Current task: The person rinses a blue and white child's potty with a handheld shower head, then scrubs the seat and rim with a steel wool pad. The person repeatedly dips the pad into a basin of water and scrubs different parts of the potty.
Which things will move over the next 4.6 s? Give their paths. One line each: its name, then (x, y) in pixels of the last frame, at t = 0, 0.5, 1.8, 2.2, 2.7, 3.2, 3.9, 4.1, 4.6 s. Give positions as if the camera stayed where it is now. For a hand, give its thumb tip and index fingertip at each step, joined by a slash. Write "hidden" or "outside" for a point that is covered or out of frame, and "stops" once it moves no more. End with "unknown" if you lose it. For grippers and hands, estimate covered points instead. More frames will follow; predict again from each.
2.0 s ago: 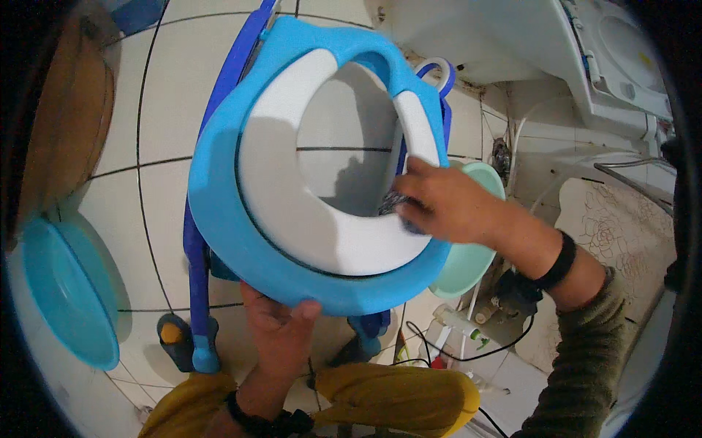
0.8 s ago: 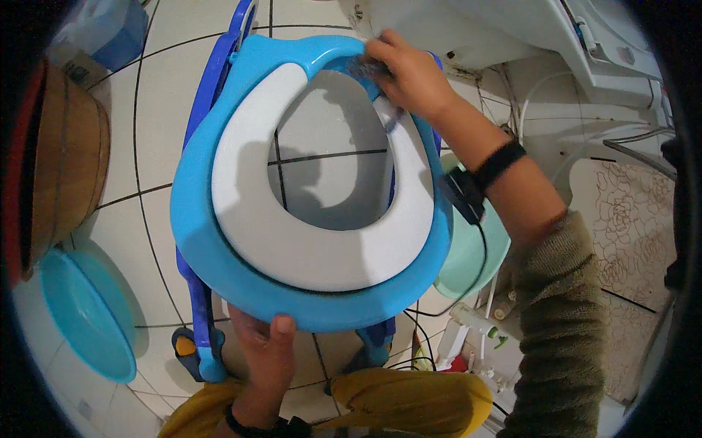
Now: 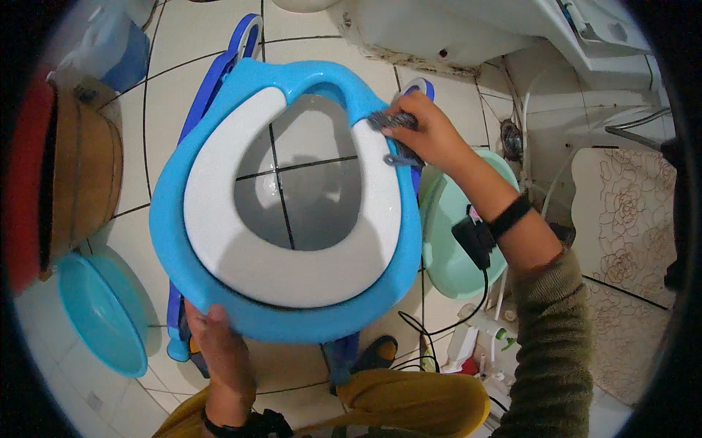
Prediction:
blue and white child's potty: (290, 203) (287, 245) (285, 251) (275, 250) (266, 253) (268, 254) (269, 254) (271, 252) (294, 236)
steel wool pad: (395, 125) (378, 167) (310, 119) (273, 129) (275, 127) (246, 151) (290, 146) (466, 142) (438, 238)
left hand: (212, 307)/(202, 275) (216, 344)/(197, 321) (225, 342)/(206, 313) (229, 336)/(208, 307) (237, 335)/(210, 305) (244, 333)/(213, 303) (241, 329)/(212, 301) (242, 330)/(213, 300) (208, 313)/(192, 286)
right hand: (388, 132)/(386, 113) (381, 174)/(370, 155) (323, 133)/(316, 116) (288, 140)/(278, 125) (274, 141)/(267, 127) (248, 162)/(248, 149) (290, 153)/(284, 130) (455, 148)/(463, 120) (439, 244)/(446, 228)

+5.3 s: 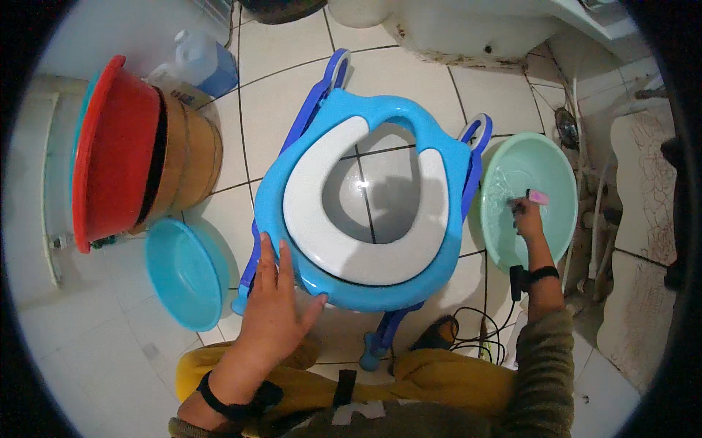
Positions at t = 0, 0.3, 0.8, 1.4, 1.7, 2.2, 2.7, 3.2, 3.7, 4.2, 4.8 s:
blue and white child's potty: (364, 206) (362, 205) (364, 205) (377, 207) (374, 206) (369, 205) (372, 204) (379, 204) (382, 208) (383, 209) (377, 208)
steel wool pad: (516, 206) (519, 142) (313, 133) (308, 159) (313, 136) (319, 128) hidden hidden hidden hidden (465, 154)
left hand: (315, 298)/(279, 239) (332, 308)/(301, 248) (328, 298)/(332, 266) (340, 294)/(339, 264) (330, 296)/(338, 269) (325, 292)/(334, 266) (330, 293)/(336, 264) (335, 287)/(343, 265) (338, 285)/(344, 261) (342, 287)/(339, 263) (340, 305)/(337, 262)
right hand: (516, 206)/(514, 194) (518, 146)/(516, 130) (330, 144)/(318, 130) (327, 171)/(308, 145) (324, 143)/(318, 134) (332, 129)/(320, 123) (327, 140)/(314, 138) (290, 196)/(280, 187) (301, 167)/(304, 161) (301, 177)/(295, 171) (463, 152)/(464, 143)

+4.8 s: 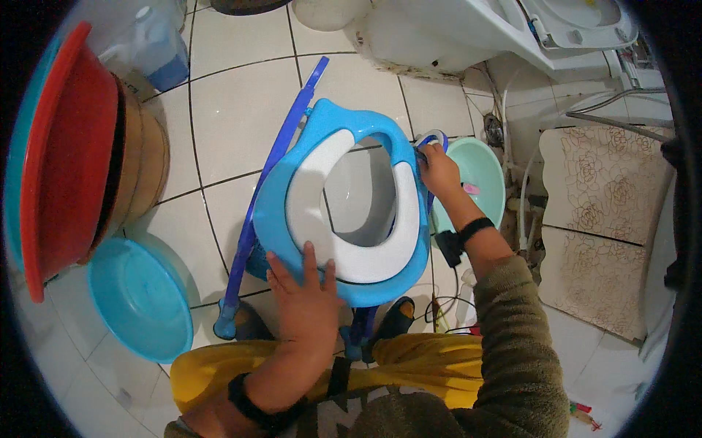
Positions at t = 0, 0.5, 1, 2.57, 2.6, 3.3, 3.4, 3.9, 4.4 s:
steel wool pad: (420, 157) (344, 217) (343, 225) (385, 231) (385, 231) (388, 231) (388, 231) (388, 229) (382, 233)
left hand: (336, 303)/(327, 263) (322, 304)/(309, 255) (312, 301)/(290, 246) (313, 279)/(305, 250) (313, 278)/(305, 250) (283, 283)/(268, 226) (289, 289)/(273, 231) (311, 312)/(311, 272) (315, 308)/(328, 280)
right hand: (418, 156)/(419, 147) (349, 220)/(343, 207) (337, 225)/(331, 218) (382, 231)/(373, 219) (383, 231)/(373, 219) (389, 231)/(377, 218) (390, 231)/(378, 218) (389, 230)/(378, 217) (382, 234)/(371, 219)

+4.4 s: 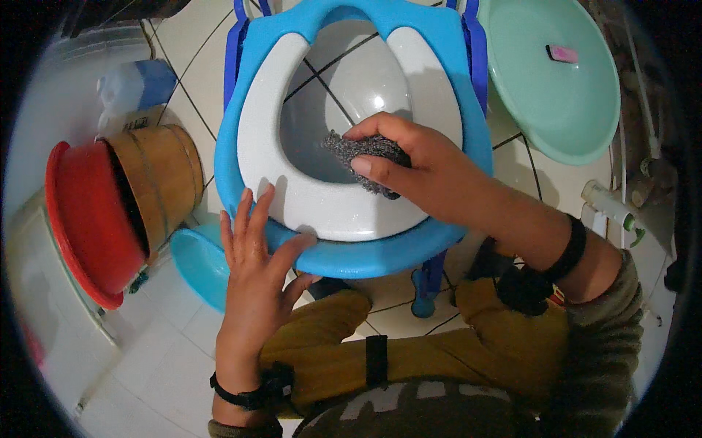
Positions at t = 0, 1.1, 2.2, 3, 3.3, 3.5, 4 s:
blue and white child's potty: (353, 134) (348, 129) (320, 82) (348, 24) stops
steel wool pad: (369, 160) (500, 148) hidden hidden hidden hidden hidden
left hand: (308, 276)/(308, 243) (306, 258)/(271, 220) (159, 117)/(63, 112) (323, 108)/(298, 52) (361, 112)/(346, 48) (366, 107)/(353, 48) (358, 96)/(343, 38)
right hand: (358, 165)/(352, 141) (503, 167)/(493, 141) (459, 72)/outside unknown

